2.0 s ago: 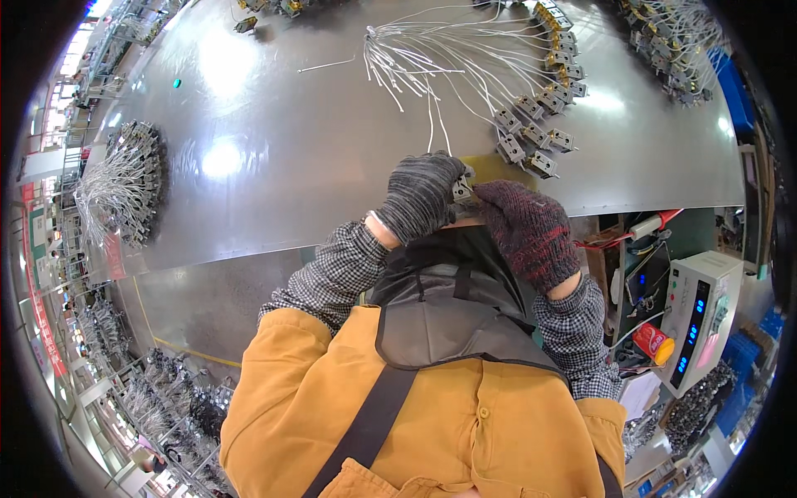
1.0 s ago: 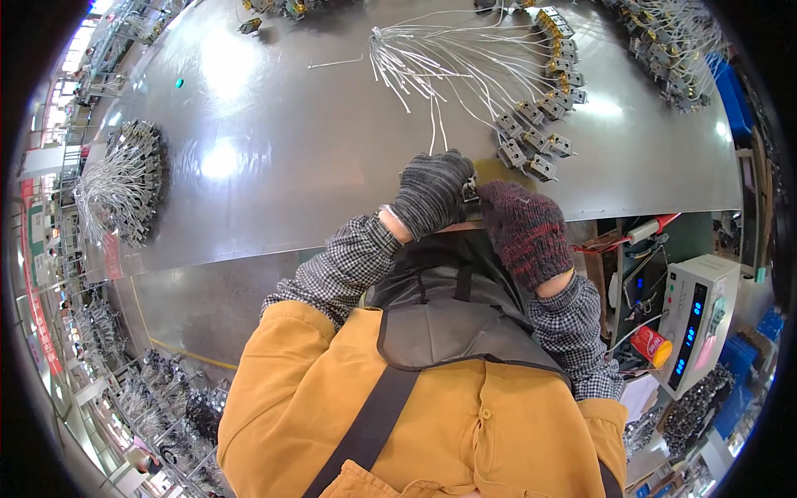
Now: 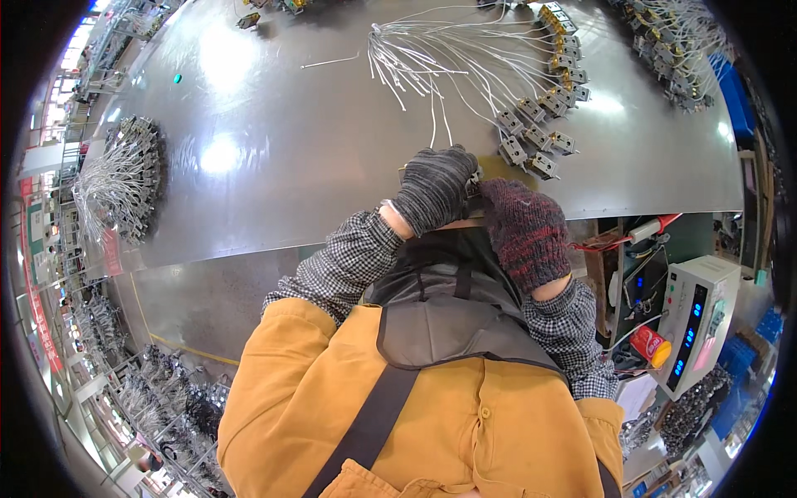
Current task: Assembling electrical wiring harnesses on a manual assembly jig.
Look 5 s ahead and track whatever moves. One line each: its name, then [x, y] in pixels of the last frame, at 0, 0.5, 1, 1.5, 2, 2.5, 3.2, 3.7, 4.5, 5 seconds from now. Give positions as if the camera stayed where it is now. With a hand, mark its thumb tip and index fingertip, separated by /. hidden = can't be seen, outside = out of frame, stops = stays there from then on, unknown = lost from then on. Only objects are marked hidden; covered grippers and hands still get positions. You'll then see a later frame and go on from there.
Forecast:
bundle of metal switches with white wires: [486, 72] [486, 72] [486, 72] [486, 72] [486, 72] [486, 72] [486, 72] [494, 72] [416, 44] [401, 63]
yellow-handled screwdriver: hidden hidden hidden hidden hidden hidden hidden hidden [579, 90] [609, 77]
metal switch with white wire: [472, 184] [475, 183] [449, 184] [441, 172] [458, 191] [471, 185] [472, 184] [465, 181] hidden hidden
left hand: [473, 207]/[467, 173] [478, 205]/[469, 172] [418, 207]/[434, 153] [441, 193]/[443, 155] [452, 202]/[467, 170] [466, 205]/[462, 168] [469, 199]/[467, 163] [467, 151]/[445, 79] [543, 19]/outside [506, 175]/[522, 155]
right hand: [495, 210]/[487, 190] [496, 210]/[489, 188] [464, 226]/[457, 211] [509, 196]/[506, 184] [500, 197]/[497, 187] [496, 210]/[488, 195] [493, 209]/[489, 192] [516, 190]/[512, 174] [584, 89]/[585, 70] [479, 13]/outside

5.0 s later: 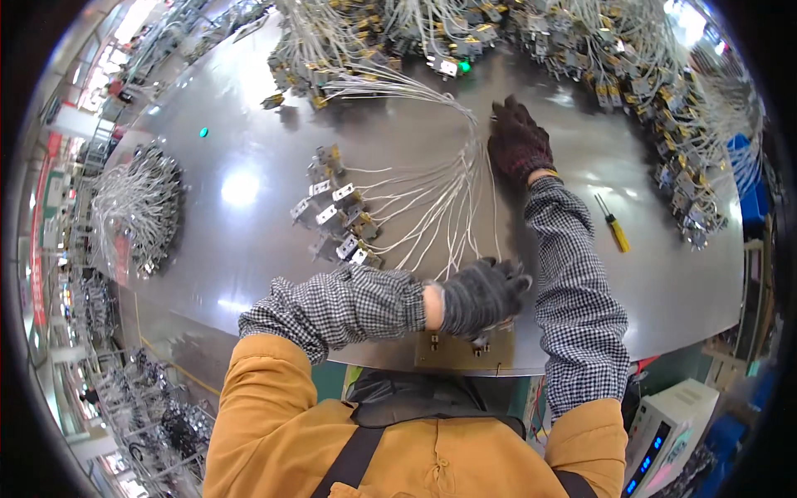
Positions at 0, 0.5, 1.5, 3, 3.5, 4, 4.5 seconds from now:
bundle of metal switches with white wires: [405, 205] [394, 217] [411, 219] stops
metal switch with white wire: hidden hidden [474, 340] [492, 357] [535, 338] [517, 355] [517, 355]
metal switch with white wire: hidden hidden hidden [452, 368] [461, 338] stops
left hand: [488, 325]/[508, 307] [461, 345]/[501, 312] [458, 378]/[474, 326] [465, 366]/[473, 323] [452, 352]/[461, 326] [454, 351]/[465, 325] [455, 348]/[467, 323]
right hand: [499, 137]/[501, 109] [506, 242]/[508, 228] [493, 376]/[496, 353] [493, 375]/[475, 369] [496, 351]/[498, 338] [458, 383]/[469, 369] [456, 377]/[474, 357]

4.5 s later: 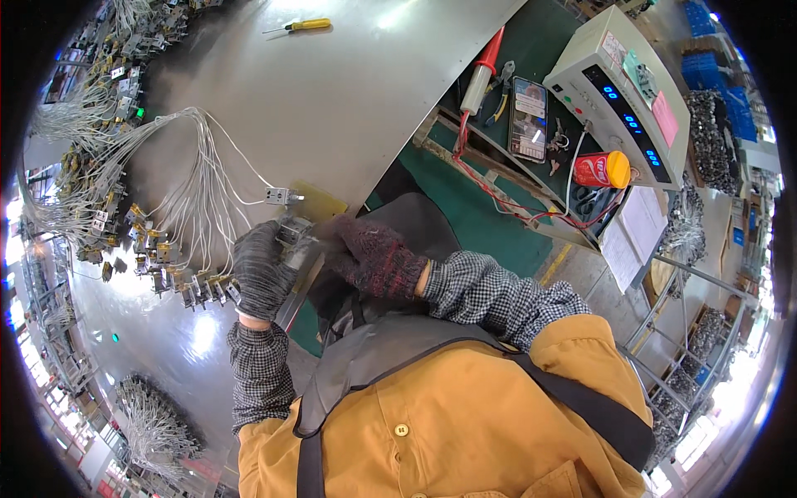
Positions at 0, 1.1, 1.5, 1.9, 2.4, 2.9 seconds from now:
metal switch with white wire: [294, 232] [285, 234] [314, 172] [307, 191] stops
metal switch with white wire: hidden [269, 275] [300, 238] [299, 234] [298, 230] [301, 227]
left hand: [305, 246]/[286, 221] [275, 291]/[262, 257] [310, 242]/[289, 217] [312, 249]/[291, 222] [311, 243]/[290, 216] [315, 240]/[288, 218]
right hand: [328, 263]/[328, 233] [310, 258]/[296, 247] [327, 193]/[326, 182] [335, 255]/[329, 233] [338, 273]/[331, 245] [328, 253]/[331, 226]

